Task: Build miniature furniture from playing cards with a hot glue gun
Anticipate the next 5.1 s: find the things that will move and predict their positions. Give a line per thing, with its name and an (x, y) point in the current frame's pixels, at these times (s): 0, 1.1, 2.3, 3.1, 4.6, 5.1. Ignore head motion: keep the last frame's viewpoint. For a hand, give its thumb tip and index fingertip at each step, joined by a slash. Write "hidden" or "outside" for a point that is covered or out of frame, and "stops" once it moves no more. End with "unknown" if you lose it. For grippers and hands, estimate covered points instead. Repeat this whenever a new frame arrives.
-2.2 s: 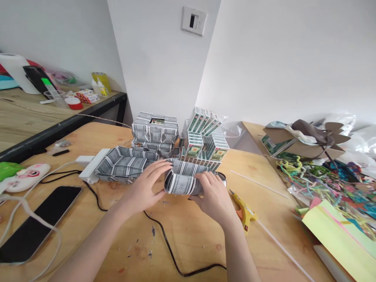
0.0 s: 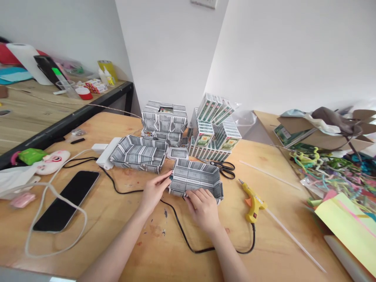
yellow hot glue gun: (253, 201) (254, 201) (207, 180) (189, 171) (191, 180) (192, 178)
left hand: (171, 179)/(172, 172) (170, 179)/(170, 172) (166, 189)/(172, 180) (168, 191)/(171, 179) (172, 192)/(174, 180) (172, 192)/(174, 180)
right hand: (188, 197)/(185, 195) (250, 208)/(256, 223) (206, 191)/(220, 193) (195, 180)/(203, 181) (199, 186)/(205, 189) (200, 185)/(205, 188)

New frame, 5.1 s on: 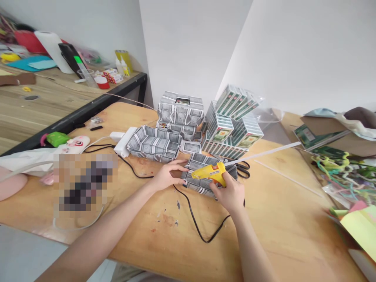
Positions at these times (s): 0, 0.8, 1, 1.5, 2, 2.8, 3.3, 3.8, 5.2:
yellow hot glue gun: (211, 172) (211, 172) (211, 172) (211, 171) (212, 171) (212, 169) (212, 168) (213, 166) (268, 185)
left hand: (186, 184)/(188, 173) (186, 183)/(188, 172) (186, 183)/(188, 172) (186, 182)/(189, 169) (185, 178)/(191, 166) (186, 179)/(191, 166) (186, 179)/(189, 162) (185, 179)/(189, 164) (185, 178)/(191, 166)
right hand: (215, 180)/(220, 184) (215, 181)/(220, 185) (215, 180)/(219, 184) (215, 180)/(219, 183) (216, 180)/(218, 183) (217, 179)/(220, 182) (217, 177)/(220, 181) (218, 177)/(220, 180) (259, 189)/(266, 200)

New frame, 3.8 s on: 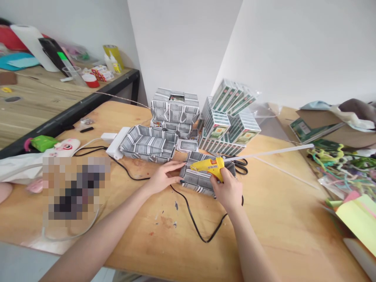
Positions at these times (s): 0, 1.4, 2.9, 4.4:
yellow hot glue gun: (210, 165) (266, 182) (261, 193) (261, 193)
right hand: (216, 175)/(218, 178) (257, 186)/(265, 196) (182, 184)/(183, 186) (183, 186)/(180, 183)

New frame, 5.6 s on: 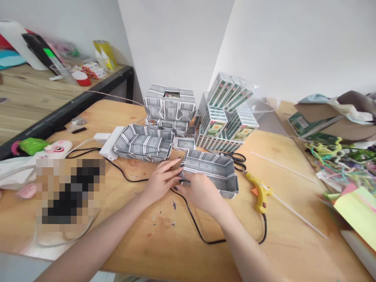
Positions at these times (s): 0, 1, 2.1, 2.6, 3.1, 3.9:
left hand: (178, 177)/(185, 169) (179, 176)/(187, 168) (173, 174)/(175, 169) (170, 171)/(174, 174) (174, 173)/(176, 172) (173, 176)/(172, 187)
right hand: (179, 186)/(181, 182) (180, 184)/(178, 177) (191, 178)/(190, 180) (189, 171)/(183, 170) (192, 165)/(187, 167) (177, 174)/(174, 178)

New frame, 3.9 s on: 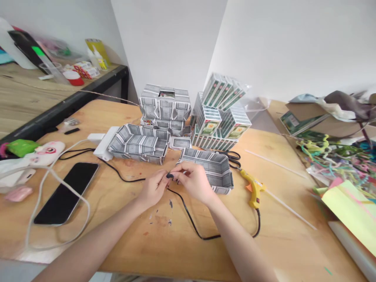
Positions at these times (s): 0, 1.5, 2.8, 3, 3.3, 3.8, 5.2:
black smartphone: (68, 193) (68, 193) (90, 182) (92, 183) (92, 186) (92, 186) hidden
left hand: (169, 175)/(168, 186) (173, 179)/(177, 177) (109, 177)/(80, 169) (110, 178)/(82, 167) (102, 168)/(89, 161) (104, 170)/(95, 165) unknown
right hand: (173, 173)/(169, 176) (200, 157)/(199, 171) (215, 181)/(212, 191) (214, 181)/(211, 190) (214, 182)/(212, 191) (214, 181)/(212, 190) (216, 183)/(211, 176)

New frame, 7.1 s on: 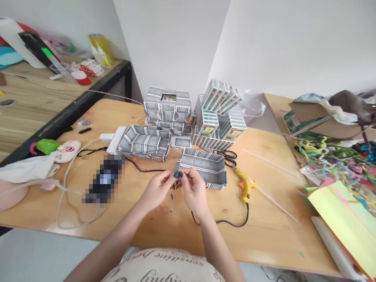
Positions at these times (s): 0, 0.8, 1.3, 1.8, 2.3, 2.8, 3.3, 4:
left hand: (177, 176)/(176, 184) (180, 190)/(179, 193) (180, 204)/(180, 208) (146, 182)/(152, 179) (140, 172)/(135, 180) (140, 172)/(135, 180) (155, 177)/(154, 180) (180, 198)/(179, 198)
right hand: (181, 174)/(178, 177) (183, 190)/(183, 195) (177, 202)/(182, 207) (201, 191)/(201, 201) (198, 188)/(200, 201) (198, 187)/(200, 199) (185, 192)/(183, 187) (180, 198)/(183, 203)

